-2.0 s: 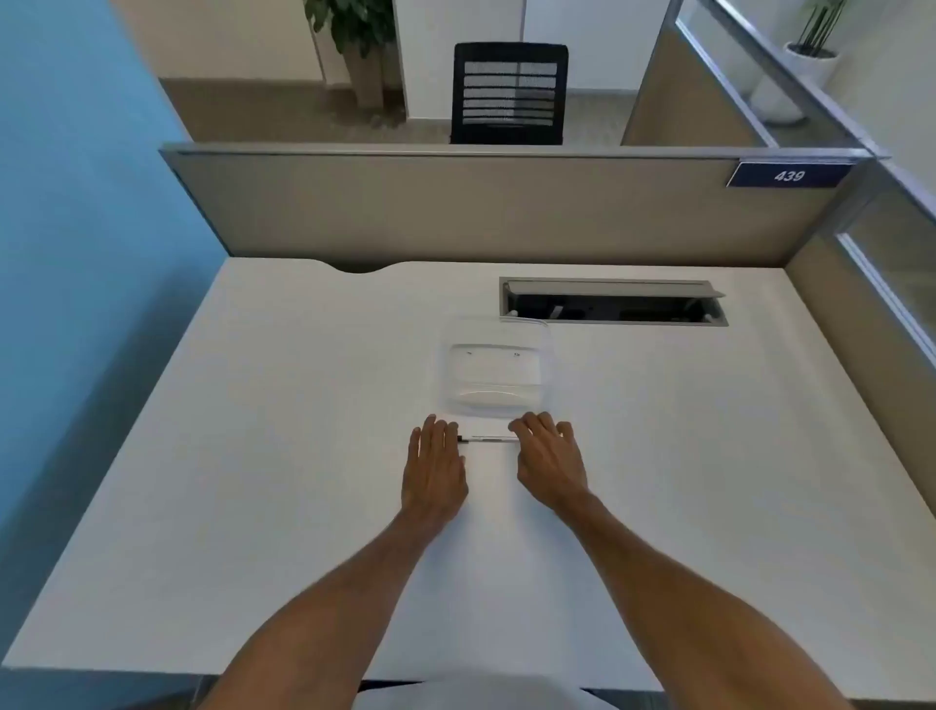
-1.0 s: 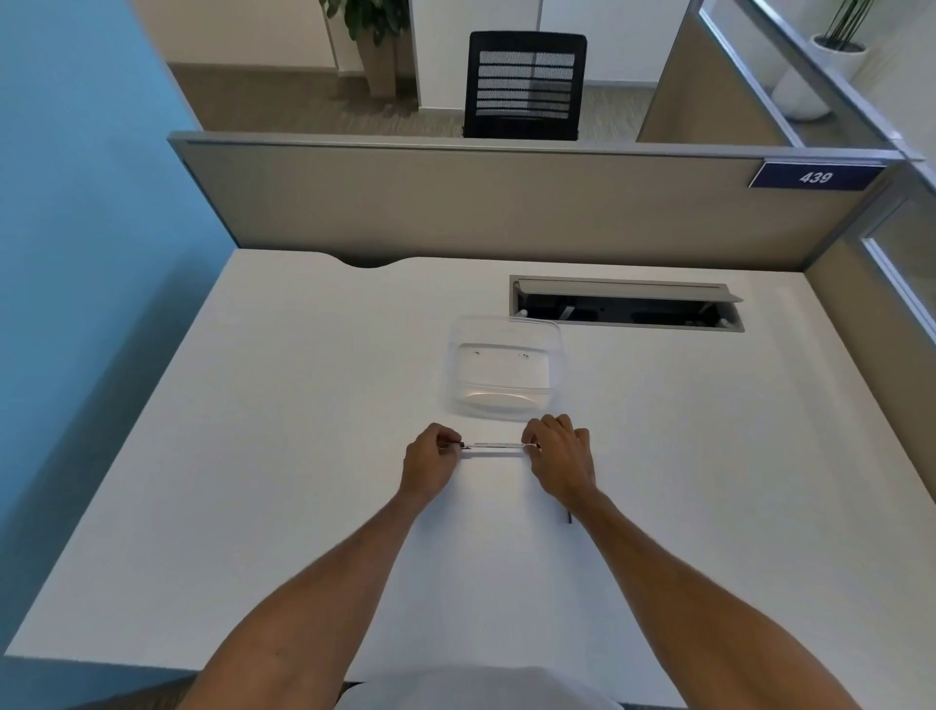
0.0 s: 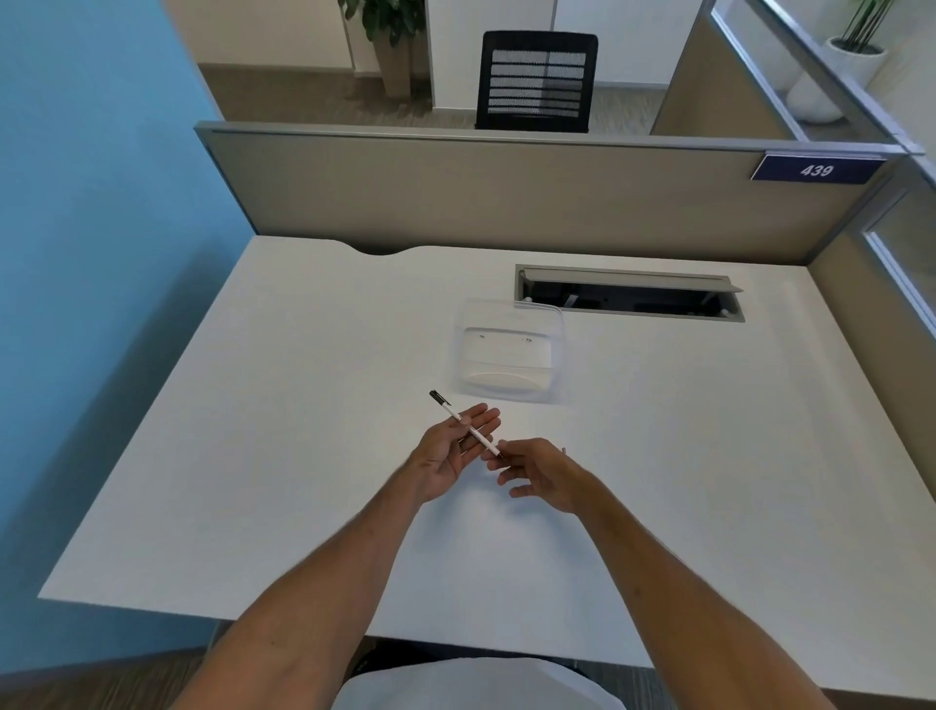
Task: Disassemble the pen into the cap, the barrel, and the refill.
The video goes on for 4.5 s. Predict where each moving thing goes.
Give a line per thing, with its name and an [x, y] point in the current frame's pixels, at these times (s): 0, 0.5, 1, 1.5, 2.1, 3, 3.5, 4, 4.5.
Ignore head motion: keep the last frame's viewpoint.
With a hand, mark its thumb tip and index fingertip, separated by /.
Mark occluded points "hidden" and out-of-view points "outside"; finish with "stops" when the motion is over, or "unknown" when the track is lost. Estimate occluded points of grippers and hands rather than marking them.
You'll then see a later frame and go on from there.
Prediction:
white pen barrel with black end: [465, 423] [459, 415] [457, 416] [459, 408] [455, 396] [435, 402] [437, 397] stops
black pen cap: hidden hidden hidden hidden [490, 436] [482, 426] [518, 444] [519, 431] [514, 434]
left hand: [470, 423]/[484, 417] [464, 413]/[478, 410] [466, 415]/[477, 413] [461, 409]/[477, 402] [455, 400]/[471, 395] [430, 400]/[442, 392] [443, 397]/[452, 390] stops
right hand: [504, 447]/[487, 462] [492, 445]/[483, 468] [491, 447]/[485, 466] [492, 430]/[484, 455] [487, 424]/[471, 448] [497, 432]/[488, 428] [535, 450]/[532, 451] [531, 435]/[534, 435] [529, 428]/[538, 435]

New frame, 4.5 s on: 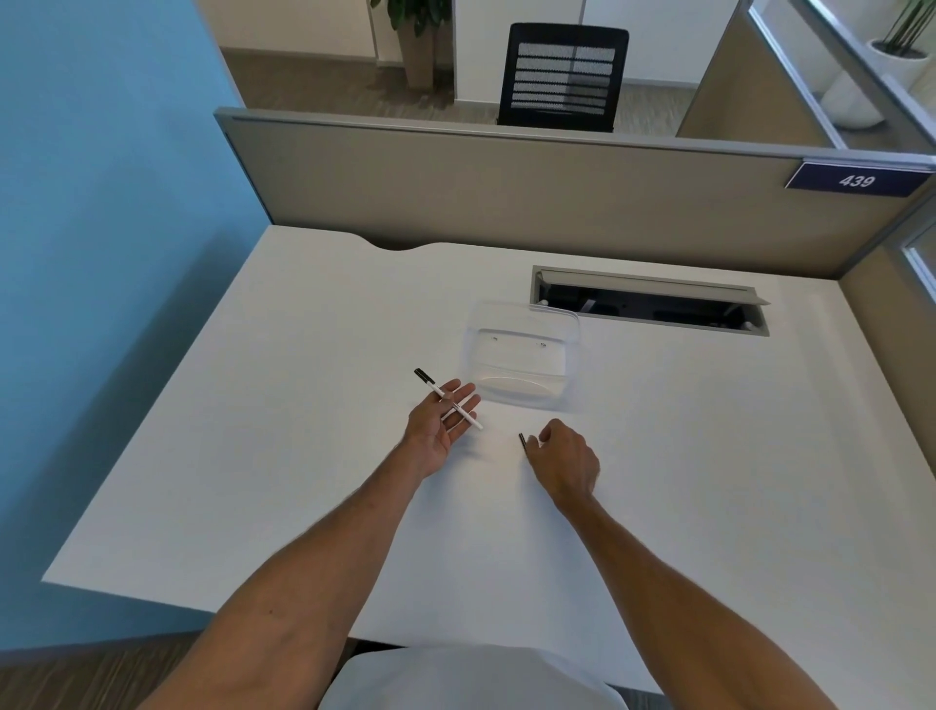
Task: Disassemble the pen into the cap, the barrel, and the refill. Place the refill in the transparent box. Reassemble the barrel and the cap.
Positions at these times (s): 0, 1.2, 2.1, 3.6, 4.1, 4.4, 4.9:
white pen barrel with black end: [449, 400] [465, 399] [416, 378] [432, 376] [442, 386] [458, 403] [499, 423]
thin dark blue pen refill: hidden hidden [477, 444] [495, 345] [474, 351] stops
left hand: [459, 401]/[459, 391] [469, 407]/[476, 410] [432, 378]/[430, 370] [430, 378]/[439, 374] [437, 388]/[446, 386] [456, 406]/[463, 402] [500, 424]/[506, 419]
right hand: [539, 437]/[548, 444] [524, 434]/[517, 432] [518, 434]/[510, 432] [503, 336]/[510, 338] [529, 329]/[524, 334] [549, 351]/[544, 355] [589, 456]/[586, 460]

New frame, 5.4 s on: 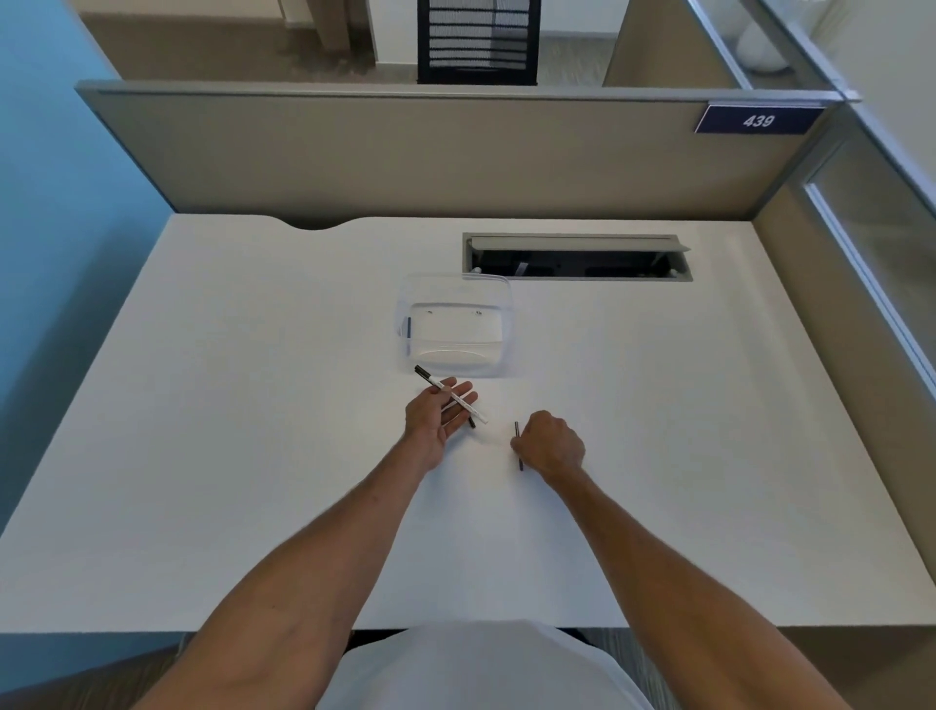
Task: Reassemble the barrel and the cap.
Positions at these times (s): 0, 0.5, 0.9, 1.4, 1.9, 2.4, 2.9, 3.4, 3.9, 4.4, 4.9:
white pen barrel with black end: [450, 394] [425, 388] [399, 388] [395, 387] [396, 384] [391, 379] [385, 371] [385, 365] [386, 370] [392, 372] [393, 376]
black pen cap: [471, 420] [471, 420] [471, 420] [471, 420] [471, 420] [471, 420] [471, 420] [471, 420] [471, 420] [470, 413] [450, 399]
thin dark blue pen refill: [519, 447] [493, 415] [455, 408] [444, 407] [443, 403] [440, 389] [425, 373] hidden hidden hidden hidden
left hand: [450, 395]/[456, 392] [421, 391]/[430, 385] [395, 391]/[404, 387] [393, 388]/[400, 385] [390, 387]/[398, 383] [389, 384]/[393, 383] [392, 371]/[397, 366] [386, 364]/[385, 360] [389, 366]/[396, 361] [396, 378]/[399, 373] [392, 384]/[395, 376]
right hand: [528, 445]/[533, 437] [500, 416]/[500, 418] [457, 412]/[463, 414] [449, 412]/[455, 414] [448, 406]/[453, 407] [441, 398]/[436, 385] [429, 377]/[427, 373] [436, 374]/[432, 365] [488, 391]/[480, 397] [475, 418]/[480, 414] [459, 405]/[463, 405]

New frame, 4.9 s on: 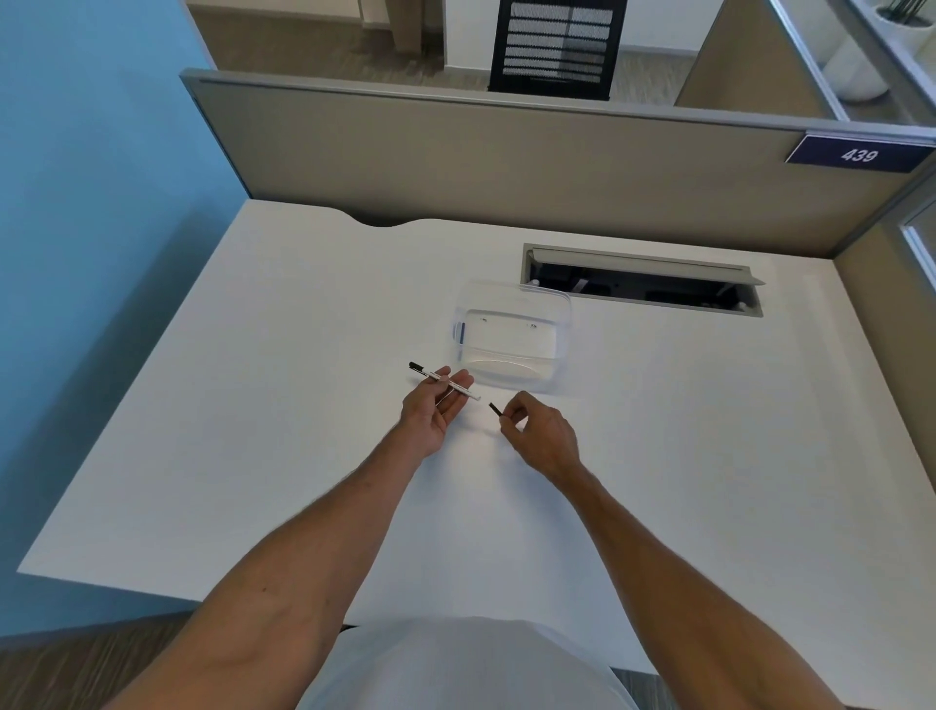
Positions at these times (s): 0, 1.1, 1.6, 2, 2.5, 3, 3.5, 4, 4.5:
white pen barrel with black end: [445, 381] [450, 380] [455, 385] [462, 383] [464, 388] [502, 392] [525, 414] [529, 414] [532, 423]
black pen cap: [497, 410] [496, 400] [501, 399] [514, 397] [529, 394] [545, 390] [561, 387] [569, 386] hidden
left hand: [444, 389]/[446, 381] [453, 389]/[451, 381] [458, 393]/[459, 380] [463, 383]/[466, 380] [472, 387]/[475, 382] [489, 398]/[501, 395] [506, 432]/[516, 432] [510, 430]/[520, 430] [519, 433]/[529, 433]
right hand: [509, 419]/[512, 419] [496, 406]/[503, 398] [500, 400]/[504, 397] [506, 400]/[512, 397] [512, 396]/[513, 405] [548, 377]/[539, 385] [561, 371]/[537, 379] [566, 377]/[549, 390] [561, 385]/[567, 404]

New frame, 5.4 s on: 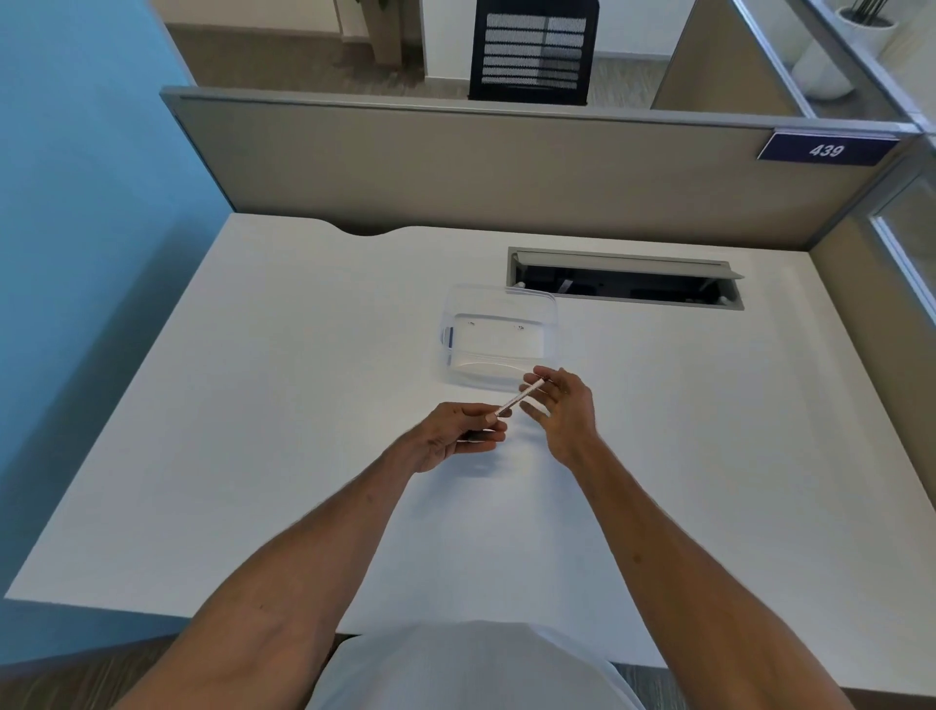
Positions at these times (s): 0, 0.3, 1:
white pen barrel with black end: [510, 404] [505, 411] [492, 414]
left hand: [494, 423]/[500, 418] [485, 421]/[487, 414] [455, 414]/[462, 407]
right hand: [556, 375]/[531, 377] [536, 412]/[533, 404] [528, 415]/[526, 411]

